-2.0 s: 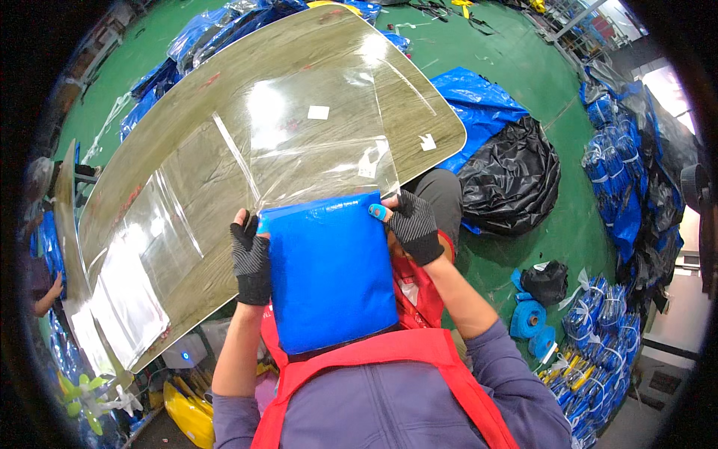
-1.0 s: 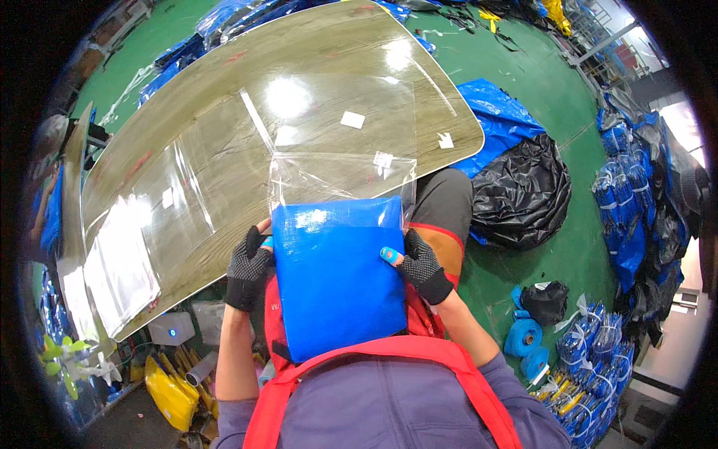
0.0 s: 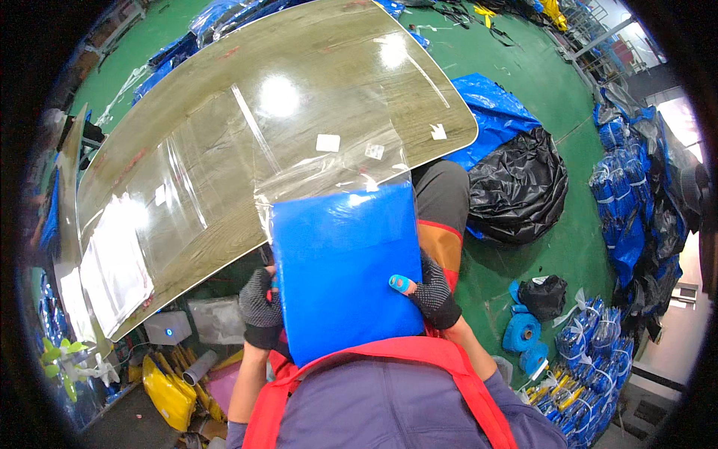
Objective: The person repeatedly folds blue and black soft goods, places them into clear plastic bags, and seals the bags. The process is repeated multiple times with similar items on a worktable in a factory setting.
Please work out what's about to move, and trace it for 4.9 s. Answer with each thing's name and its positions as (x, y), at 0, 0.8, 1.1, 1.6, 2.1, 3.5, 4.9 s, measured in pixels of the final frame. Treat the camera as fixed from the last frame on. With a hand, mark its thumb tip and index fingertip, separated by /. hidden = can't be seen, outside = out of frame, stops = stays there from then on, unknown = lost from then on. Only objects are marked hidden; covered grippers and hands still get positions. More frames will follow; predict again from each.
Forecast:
small folded blue and black tarp bag: (348, 273) (339, 280) (327, 283) (338, 276) (340, 272) (321, 286) (327, 289)
clear plastic packaging bag: (331, 157) (346, 161) (320, 188) (329, 219) (336, 200) (316, 242) (324, 273)
left hand: (277, 282)/(278, 273) (299, 317)/(286, 288) (273, 276)/(273, 246) (287, 271)/(280, 241) (311, 326)/(299, 290) (289, 285)/(281, 259) (272, 272)/(276, 249)
right hand: (392, 276)/(396, 248) (375, 319)/(380, 282) (374, 330)/(367, 293) (393, 278)/(381, 251) (386, 321)/(387, 282) (363, 284)/(363, 259) (360, 271)/(356, 255)

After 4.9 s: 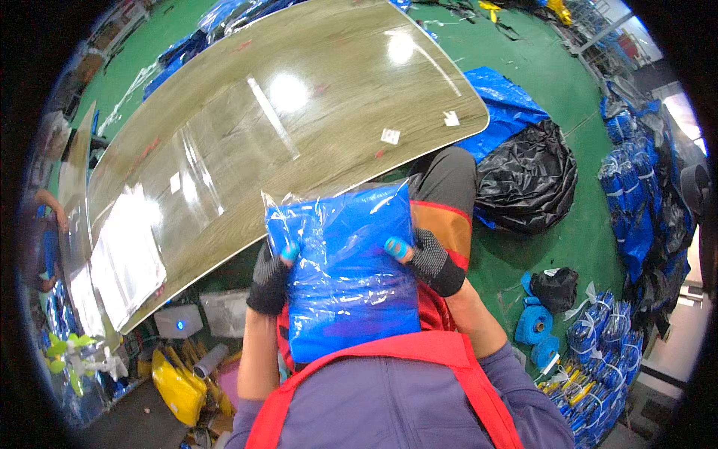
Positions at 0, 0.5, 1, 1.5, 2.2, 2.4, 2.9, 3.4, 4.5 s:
small folded blue and black tarp bag: (346, 273) (377, 278) (336, 236) (337, 249) (339, 257) (334, 258) (332, 254) (335, 260) (359, 191)
clear plastic packaging bag: (342, 256) (382, 285) (336, 252) (337, 261) (341, 266) (334, 268) (333, 260) (335, 263) (361, 168)
left hand: (289, 255)/(293, 234) (297, 280)/(296, 245) (274, 232)/(262, 201) (272, 235)/(263, 213) (271, 237)/(294, 213) (294, 255)/(295, 226) (295, 225)/(293, 218) (281, 207)/(287, 201) outside
right hand: (379, 253)/(373, 239) (440, 171)/(392, 158) (376, 235)/(398, 160) (392, 221)/(394, 197) (367, 243)/(361, 166) (371, 241)/(355, 170) (366, 228)/(348, 171) (397, 199)/(388, 186) (323, 241)/(449, 76)

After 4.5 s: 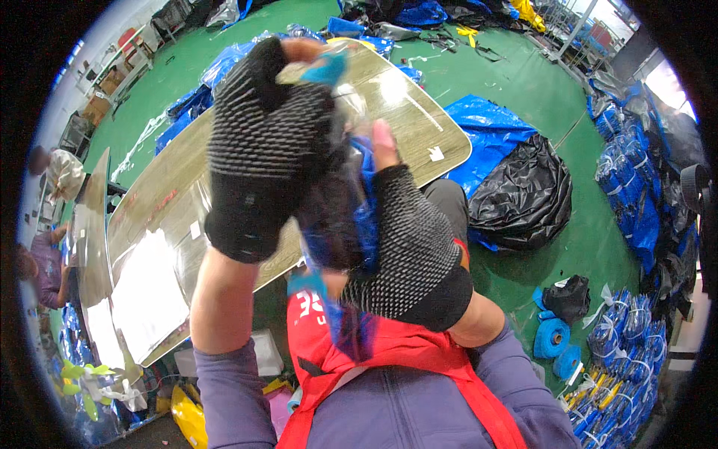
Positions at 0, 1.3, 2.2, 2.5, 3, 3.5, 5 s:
small folded blue and black tarp bag: (342, 224) (336, 290) (334, 267) (326, 264) (323, 266) (327, 271) (335, 282)
clear plastic packaging bag: (342, 208) (333, 272) (330, 248) (320, 245) (318, 251) (323, 258) (335, 282)
left hand: (338, 74)/(329, 66) (284, 227)/(281, 222) (255, 192)/(264, 182) (243, 190)/(261, 182) (257, 201)/(271, 189) (259, 204)/(272, 197) (272, 240)/(267, 220)
right hand: (323, 266)/(401, 127) (381, 177)/(375, 186) (279, 164)/(285, 159) (329, 95)/(322, 84) (266, 169)/(269, 157) (272, 194)/(271, 182) (335, 236)/(311, 215)

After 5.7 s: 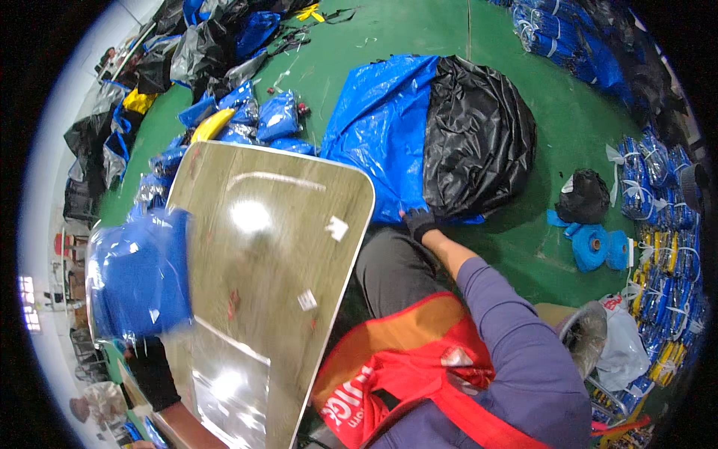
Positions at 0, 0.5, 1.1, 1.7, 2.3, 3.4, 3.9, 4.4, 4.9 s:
small folded blue and black tarp bag: (140, 277) (137, 185) hidden hidden hidden hidden hidden hidden hidden
clear plastic packaging bag: (140, 277) (137, 185) hidden hidden hidden hidden hidden hidden hidden
large blue and black tarp bag with strap handles: (429, 137) (423, 128) (422, 135) (351, 117) outside outside (247, 375) (202, 390) (240, 381)
left hand: (129, 353)/(131, 333) (247, 385)/(246, 367) (279, 397)/(282, 387) (271, 386)/(278, 363) (156, 414)/(147, 390) (203, 419)/(204, 419) (237, 379)/(206, 371) (322, 300)/(273, 271) (332, 310)/(308, 275)
right hand: (406, 234)/(400, 213) (385, 198)/(390, 177) (397, 229)/(394, 207) (356, 116)/(331, 89) (399, 434)/(370, 433) (313, 143)/(317, 149) (263, 178)/(269, 153) (169, 171)/(184, 150) (311, 137)/(328, 138)

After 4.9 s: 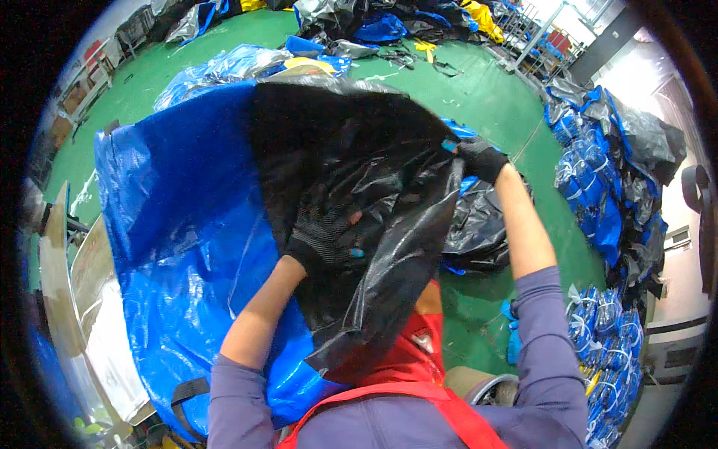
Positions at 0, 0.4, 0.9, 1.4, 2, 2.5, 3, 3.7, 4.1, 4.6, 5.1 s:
large blue and black tarp bag with strap handles: (280, 241) (285, 249) (287, 243) (282, 237) (284, 237) (280, 242) (290, 261) (295, 275) (293, 273) (303, 262) (285, 246)
left hand: (357, 252)/(361, 212) (409, 274)/(401, 229) (151, 401)/(157, 387) (267, 338)/(262, 292) (116, 238)/(107, 236) (116, 247)/(105, 251) (261, 232)/(252, 202) (199, 279)/(179, 252) (309, 245)/(301, 204) (362, 274)/(372, 231) (181, 368)/(183, 342)
right hand: (438, 133)/(439, 142) (352, 213)/(359, 175) (370, 213)/(382, 157) (358, 216)/(363, 170) (323, 163)/(339, 124) (354, 152)/(345, 136) (299, 173)/(295, 167) (333, 213)/(325, 169) (354, 193)/(357, 152) (414, 284)/(407, 275) (350, 202)/(364, 197)

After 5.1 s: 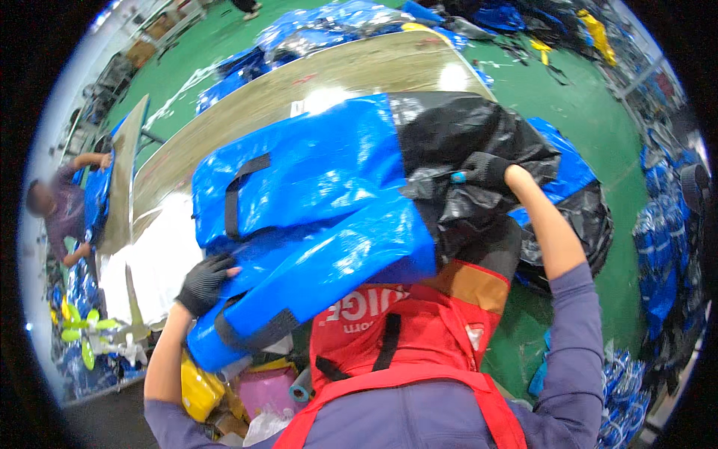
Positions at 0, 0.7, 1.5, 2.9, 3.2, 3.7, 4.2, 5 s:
large blue and black tarp bag with strap handles: (376, 202) (387, 202) (391, 186) (397, 211) (385, 208) (403, 208) (397, 207) (323, 212)
left hand: (228, 290)/(238, 266) (183, 268)/(178, 260) (325, 213)/(323, 176) (211, 260)/(226, 258) (197, 273)/(196, 263) (320, 223)/(307, 180) (444, 212)/(434, 163) (436, 222)/(433, 184)
right hand: (452, 179)/(464, 178) (463, 181)/(484, 175) (437, 173)/(451, 129) (435, 150)/(446, 145) (437, 152)/(460, 158) (431, 157)/(453, 158) (473, 158)/(481, 139) (374, 203)/(370, 159)

